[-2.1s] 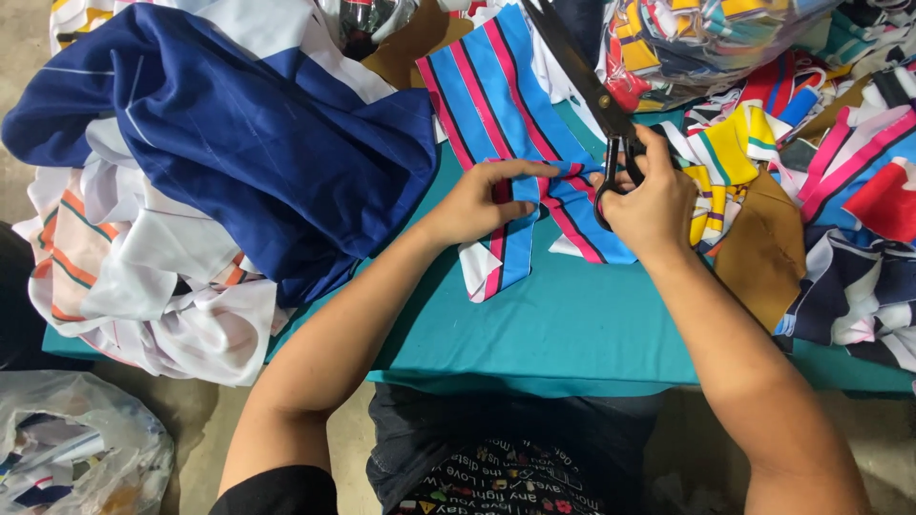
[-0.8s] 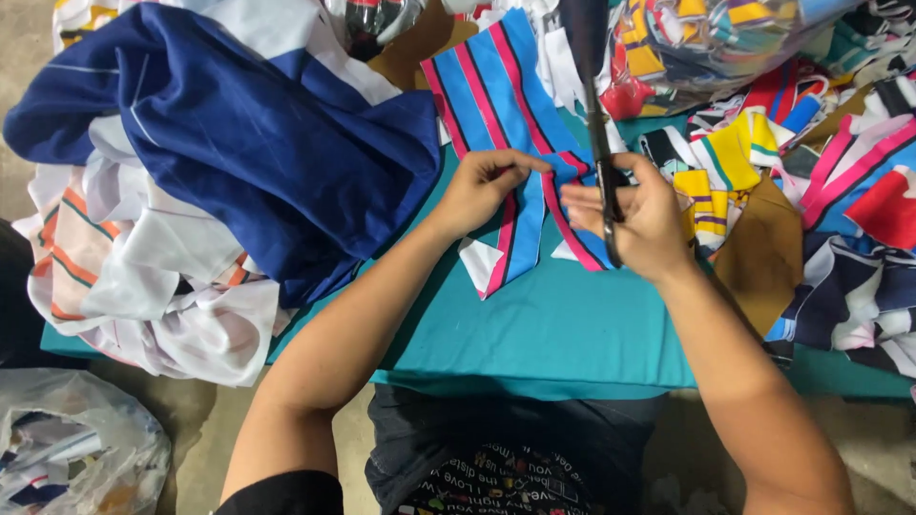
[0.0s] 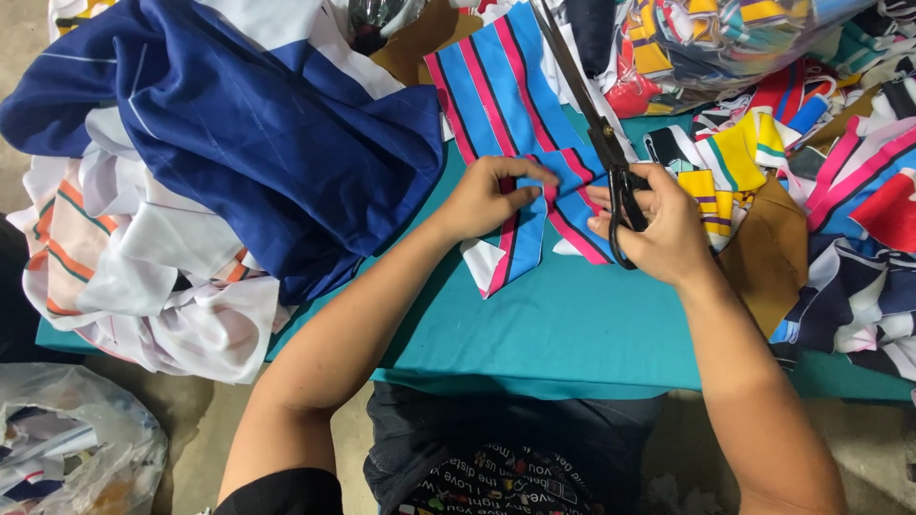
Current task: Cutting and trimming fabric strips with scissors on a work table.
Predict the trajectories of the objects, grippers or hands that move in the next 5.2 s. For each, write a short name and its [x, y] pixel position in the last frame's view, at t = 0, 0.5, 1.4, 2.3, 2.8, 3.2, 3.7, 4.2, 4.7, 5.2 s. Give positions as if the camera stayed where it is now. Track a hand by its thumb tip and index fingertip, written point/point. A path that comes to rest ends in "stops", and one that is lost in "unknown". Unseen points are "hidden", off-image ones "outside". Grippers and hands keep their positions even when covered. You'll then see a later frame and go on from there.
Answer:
large black scissors: [601, 133] [614, 132] [586, 268] [570, 260] [555, 247] stops
left hand: [543, 187]/[564, 175] [533, 165]/[556, 150] [520, 155]/[524, 112] [530, 179]/[532, 106] [526, 183]/[525, 103] [527, 172]/[525, 97] [525, 164]/[523, 94] [532, 181]/[527, 98] [522, 153]/[522, 95] [527, 177]/[525, 97]
right hand: [590, 224]/[611, 177] [590, 225]/[616, 177] [639, 350]/[587, 296] [611, 336]/[567, 292] [569, 319]/[551, 276] [558, 324]/[550, 280] [566, 327]/[547, 284] [559, 323]/[543, 278] stops

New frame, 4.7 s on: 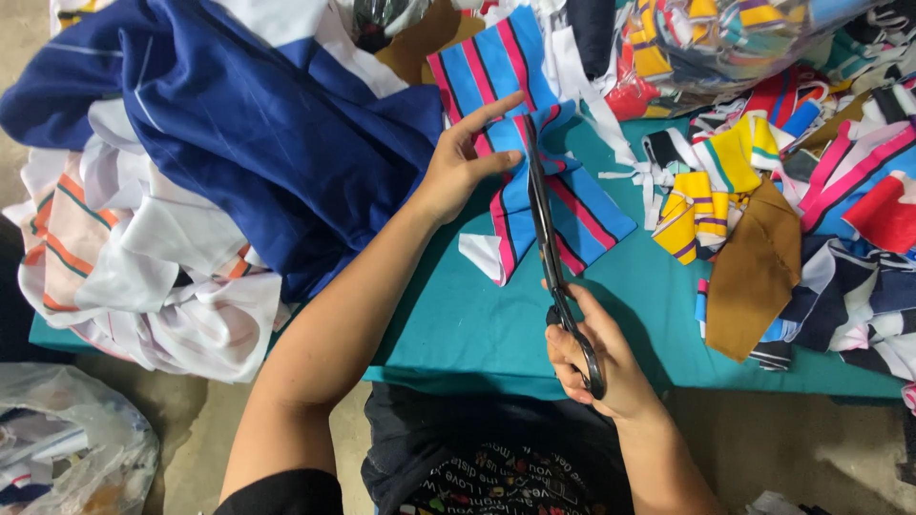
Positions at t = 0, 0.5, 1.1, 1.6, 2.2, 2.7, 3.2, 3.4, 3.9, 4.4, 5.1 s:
large black scissors: [550, 255] [550, 252] [546, 251] [546, 263] [560, 99] [586, 86] [652, 60] [630, 87] [573, 101] [569, 95] [598, 81]
left hand: [522, 156]/[522, 99] [527, 179]/[525, 101] [523, 189]/[523, 100] [487, 125]/[506, 98] [498, 141]/[518, 126] [524, 188]/[535, 134] [523, 203]/[544, 160] [526, 198]/[546, 132] [498, 253]/[510, 170] [471, 244]/[480, 242] [504, 159]/[464, 138]
right hand: [551, 330]/[540, 285] [556, 326]/[544, 283] [552, 327]/[547, 285] [559, 347]/[556, 295] [537, 188]/[579, 126] [572, 162]/[608, 108] [617, 134]/[672, 88] [579, 151]/[632, 100] [560, 175]/[585, 122] [549, 171]/[584, 104] [569, 147]/[621, 94]

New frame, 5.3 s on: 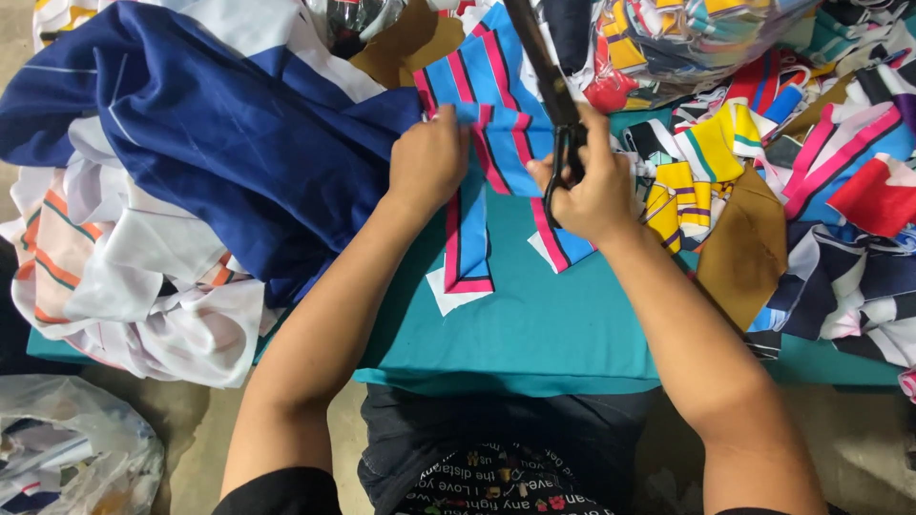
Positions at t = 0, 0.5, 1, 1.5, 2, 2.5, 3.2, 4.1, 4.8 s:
large black scissors: [555, 89] [578, 82] [545, 117] [541, 140] [543, 248] [515, 219] [491, 195] stops
blue fabric with pink and black stripes: [501, 147] [502, 143] [494, 138] [493, 140] [495, 141] [484, 135] [472, 126] stops
left hand: [468, 130]/[449, 130] [499, 140]/[514, 119] [481, 142]/[507, 110] [471, 128]/[482, 99] [478, 130]/[478, 82] [480, 143]/[476, 77] [476, 145]/[465, 67] stops
right hand: [528, 163]/[566, 106] [549, 155]/[583, 110] [543, 200]/[529, 156] [577, 197]/[522, 149] [628, 323]/[546, 293] [586, 291]/[517, 267] [521, 280]/[488, 249] stops

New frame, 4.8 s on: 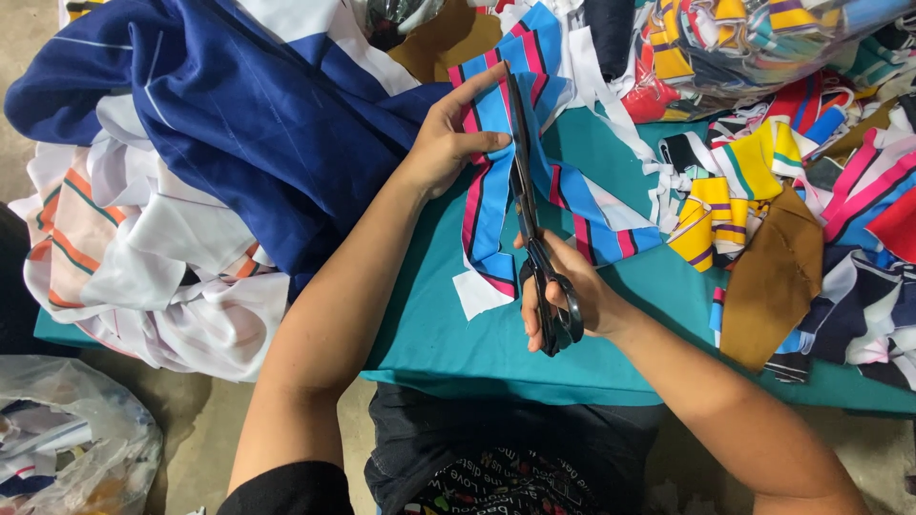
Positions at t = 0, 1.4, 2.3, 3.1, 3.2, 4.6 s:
left hand: [509, 142]/[507, 67] [511, 150]/[501, 66] [510, 141]/[504, 67] [507, 141]/[502, 64] [498, 122]/[500, 63] [505, 144]/[498, 62]
right hand: [555, 291]/[512, 253] [549, 285]/[513, 253] [558, 287]/[513, 248] [535, 288]/[511, 250] [536, 286]/[510, 249] [559, 289]/[512, 249]

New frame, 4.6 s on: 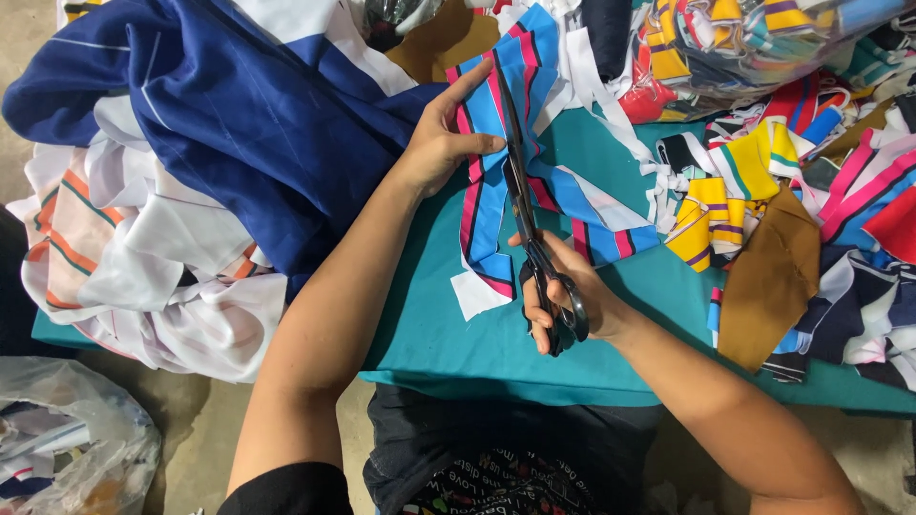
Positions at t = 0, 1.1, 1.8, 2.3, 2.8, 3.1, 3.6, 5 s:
blue fabric with pink and black stripes: [498, 129] [498, 143] [499, 132] [498, 132] [499, 143] [497, 148] [500, 136] [500, 132]
left hand: [502, 145]/[494, 63] [497, 127]/[497, 67] [502, 143]/[499, 65] [505, 147]/[498, 62] [492, 121]/[492, 60] [501, 138]/[496, 64] stops
right hand: [556, 289]/[509, 250] [545, 290]/[507, 248] [553, 290]/[509, 249] [544, 288]/[510, 250] [532, 287]/[508, 248] [542, 290]/[508, 246] [534, 283]/[509, 243] [545, 283]/[510, 241]

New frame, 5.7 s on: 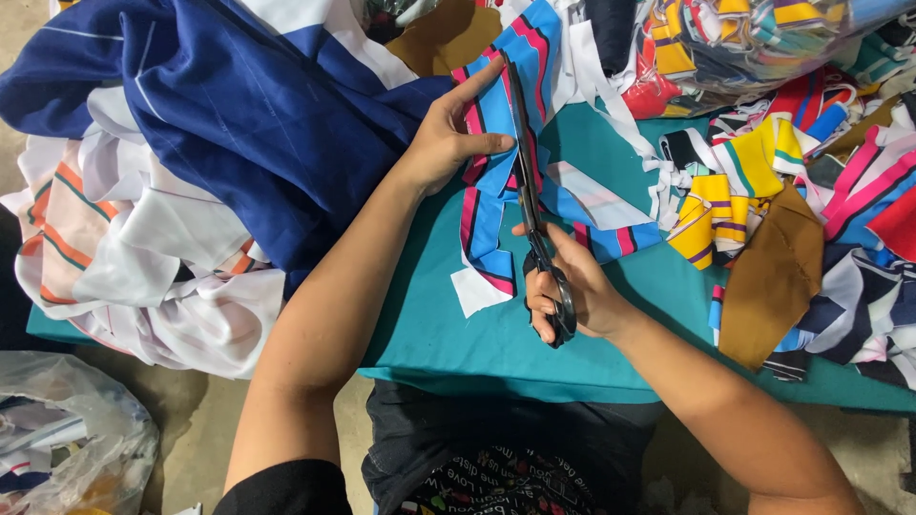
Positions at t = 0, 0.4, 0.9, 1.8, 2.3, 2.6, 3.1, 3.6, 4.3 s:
blue fabric with pink and black stripes: [505, 132] [503, 137] [504, 145] [503, 148] [506, 135] [501, 141] [505, 148] stops
left hand: [511, 143]/[503, 59] [499, 114]/[497, 58] [506, 138]/[501, 59] [507, 141]/[498, 59] [512, 145]/[503, 61] [497, 112]/[494, 56] [509, 138]/[499, 56] stops

